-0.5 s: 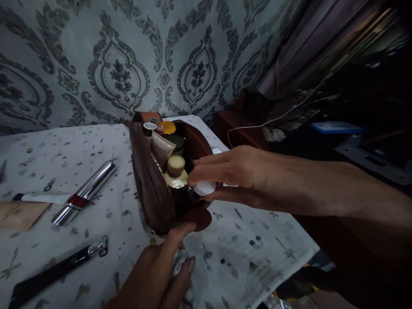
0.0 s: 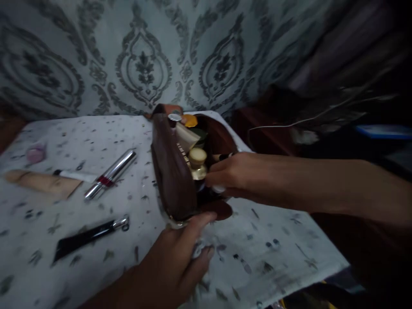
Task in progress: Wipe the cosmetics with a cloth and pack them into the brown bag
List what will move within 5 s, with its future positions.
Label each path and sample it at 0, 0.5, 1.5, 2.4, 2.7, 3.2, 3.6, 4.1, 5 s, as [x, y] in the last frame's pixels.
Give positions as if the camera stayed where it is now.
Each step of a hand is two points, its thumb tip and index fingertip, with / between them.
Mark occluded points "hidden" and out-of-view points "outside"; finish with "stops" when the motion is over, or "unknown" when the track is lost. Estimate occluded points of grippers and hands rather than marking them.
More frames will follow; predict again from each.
dark red bottle with white cap: [220, 185] [214, 189] [206, 192] [205, 187] [204, 185] stops
white wiping cloth: [200, 251] [200, 250] [201, 248] [198, 250] [199, 254] [115, 279] [33, 276] [44, 275] [64, 272]
black tube with silver cap: [90, 236] [90, 236] [90, 236] [90, 236] [90, 236] [90, 236] [90, 236] [102, 239] [95, 274]
left hand: [209, 248]/[218, 216] [211, 251]/[219, 216] [210, 248]/[212, 211] [199, 250]/[203, 205] [200, 248]/[203, 202] [122, 238]/[122, 206] [37, 240]/[51, 225] [97, 247]/[97, 238] [64, 238]/[82, 223]

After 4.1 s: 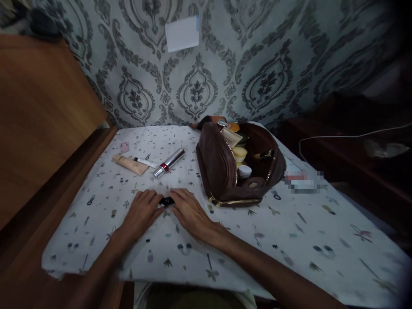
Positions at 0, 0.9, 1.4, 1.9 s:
white wiping cloth: [146, 202] [159, 201] [156, 197] [171, 210]
black tube with silver cap: [165, 202] [171, 211] [169, 214] [177, 197]
left hand: [163, 204]/[162, 200] [161, 182]/[166, 180] [159, 170]/[159, 171] [175, 180]/[179, 183]
right hand: [172, 206]/[165, 197] [177, 213]/[170, 214] [172, 230]/[168, 216] [178, 211]/[176, 204]

